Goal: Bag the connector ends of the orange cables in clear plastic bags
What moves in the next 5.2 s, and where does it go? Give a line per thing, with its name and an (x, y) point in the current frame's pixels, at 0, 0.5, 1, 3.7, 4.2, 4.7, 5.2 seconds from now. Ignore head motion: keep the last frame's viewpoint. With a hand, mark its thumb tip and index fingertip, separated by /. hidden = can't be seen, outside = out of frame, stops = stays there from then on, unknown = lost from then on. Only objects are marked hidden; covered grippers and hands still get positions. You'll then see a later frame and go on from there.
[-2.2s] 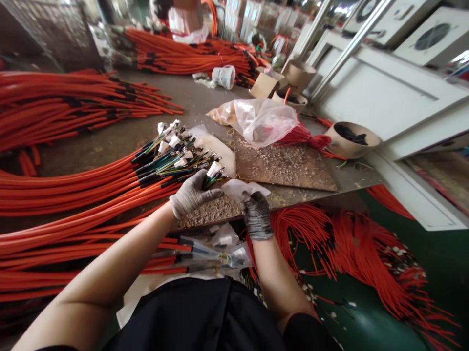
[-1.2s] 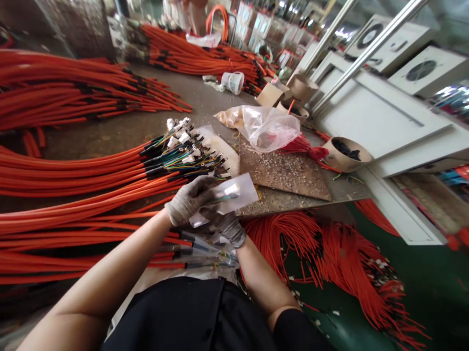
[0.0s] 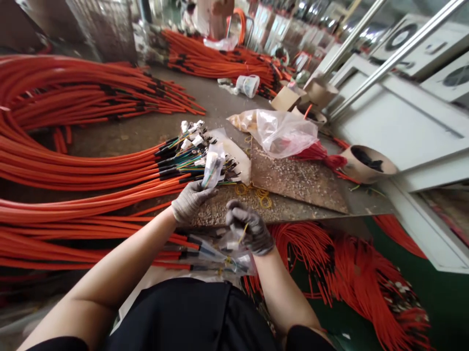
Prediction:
orange cable with white connector: (209, 175) (215, 182) (225, 193) (223, 256) stops
clear plastic bag: (213, 168) (218, 176) (233, 194) (227, 258) stops
orange cable with white connector: hidden hidden hidden (232, 174) (238, 191) (233, 197) (223, 178)
clear plastic bag: hidden hidden hidden (269, 185) (275, 197) (244, 195) (227, 169)
yellow rubber band: (243, 234) (226, 198) (224, 184) (221, 254) stops
left hand: (221, 192)/(213, 196) (225, 197)/(222, 192) (228, 207)/(229, 200) (243, 191)/(240, 178) (240, 200)/(238, 197) (228, 199)/(226, 195) (235, 192)/(226, 195)
right hand: (236, 206)/(231, 202) (224, 187)/(225, 187) (228, 197)/(225, 177) (245, 191)/(246, 194) (272, 185)/(257, 181) (231, 211)/(232, 200) (243, 196)/(241, 192)

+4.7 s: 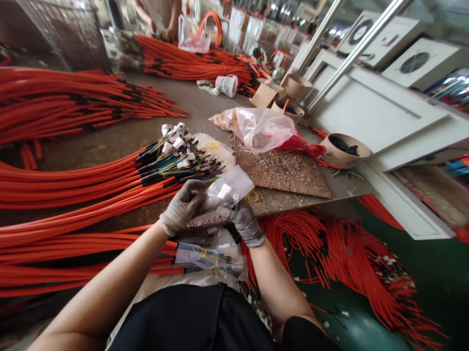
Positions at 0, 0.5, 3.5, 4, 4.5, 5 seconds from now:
orange cable with white connector: (217, 194) (206, 176) (215, 253) (216, 239) stops
clear plastic bag: (228, 190) (210, 167) (225, 253) (222, 237) stops
orange cable with white connector: hidden hidden hidden (231, 189) (237, 202) (220, 177)
clear plastic bag: hidden hidden hidden hidden (225, 151) (242, 183)
left hand: (210, 196)/(210, 193) (216, 188)/(210, 193) (217, 258)/(221, 260) (222, 201)/(218, 201) (239, 209)/(230, 211) (231, 195)/(221, 184)
right hand: (215, 208)/(216, 197) (229, 192)/(227, 189) (220, 145)/(224, 144) (228, 143)/(227, 140) (239, 139)/(237, 141) (240, 190)/(240, 195)

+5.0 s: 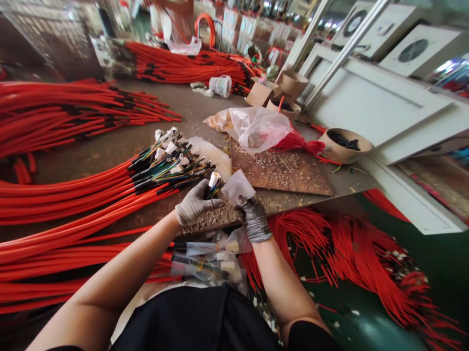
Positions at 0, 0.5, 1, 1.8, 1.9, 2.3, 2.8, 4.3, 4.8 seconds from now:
orange cable with white connector: (213, 183) (220, 195) (217, 204) (214, 195) (211, 196) (206, 191) (191, 182) (199, 182) (226, 232)
clear plastic bag: (237, 188) (234, 207) (253, 186) (216, 192) (212, 192) (207, 187) (191, 177) (201, 177) (232, 236)
yellow rubber band: hidden hidden hidden hidden hidden hidden hidden (186, 205) (219, 215)
left hand: (225, 202)/(215, 191) (222, 204)/(220, 199) (218, 218)/(220, 200) (212, 212)/(211, 213) (210, 209)/(209, 210) (210, 203)/(206, 205) (195, 191)/(193, 195) (199, 199)/(193, 194) (221, 232)/(219, 234)
right hand: (236, 196)/(237, 200) (232, 195)/(220, 200) (220, 196)/(220, 183) (214, 197)/(214, 192) (221, 182)/(221, 179) (216, 172)/(220, 169) (221, 168)/(222, 168) (174, 222)/(172, 199) (210, 192)/(212, 190)

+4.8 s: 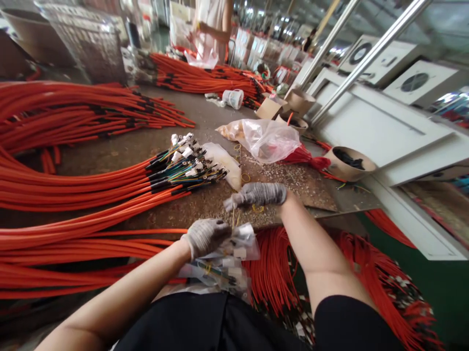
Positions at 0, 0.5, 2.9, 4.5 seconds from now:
orange cable with white connector: (236, 237) (212, 278) stops
clear plastic bag: (242, 241) (214, 280) stops
orange cable with white connector: hidden (186, 180) (228, 203) (222, 198)
clear plastic bag: hidden (220, 148) (228, 201) (227, 194)
yellow rubber band: (234, 218) hidden (208, 277) (208, 277)
left hand: (231, 236)/(229, 238) (180, 190)/(182, 181) (214, 202)/(213, 200) (215, 211)/(218, 201)
right hand: (226, 195)/(227, 194) (229, 151)/(228, 144) unknown

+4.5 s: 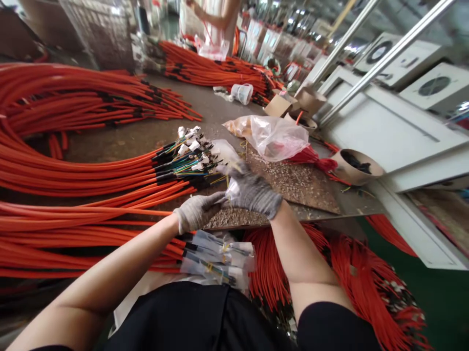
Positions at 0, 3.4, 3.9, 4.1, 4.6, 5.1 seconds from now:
orange cable with white connector: (228, 194) (223, 256) stops
clear plastic bag: (232, 190) (224, 257) stops
orange cable with white connector: hidden (240, 196) (235, 183) (225, 162) (234, 185) (239, 181)
clear plastic bag: hidden (253, 196) (240, 179) (230, 155) (242, 178) (246, 176)
yellow rubber band: (218, 180) (226, 256) stops
yellow rubber band: hidden hidden hidden hidden (244, 199) (276, 199)
left hand: (221, 206)/(223, 197) (229, 195)/(231, 188) (234, 194)/(227, 202) (233, 176)/(223, 182) (236, 200)/(234, 198) (237, 200)/(238, 187)

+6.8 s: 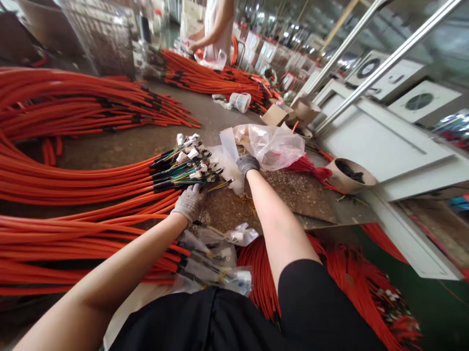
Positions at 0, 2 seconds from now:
orange cable with white connector: (207, 185) (238, 206)
clear plastic bag: (229, 145) (252, 202)
left hand: (205, 197)/(209, 186) (227, 209)/(228, 199)

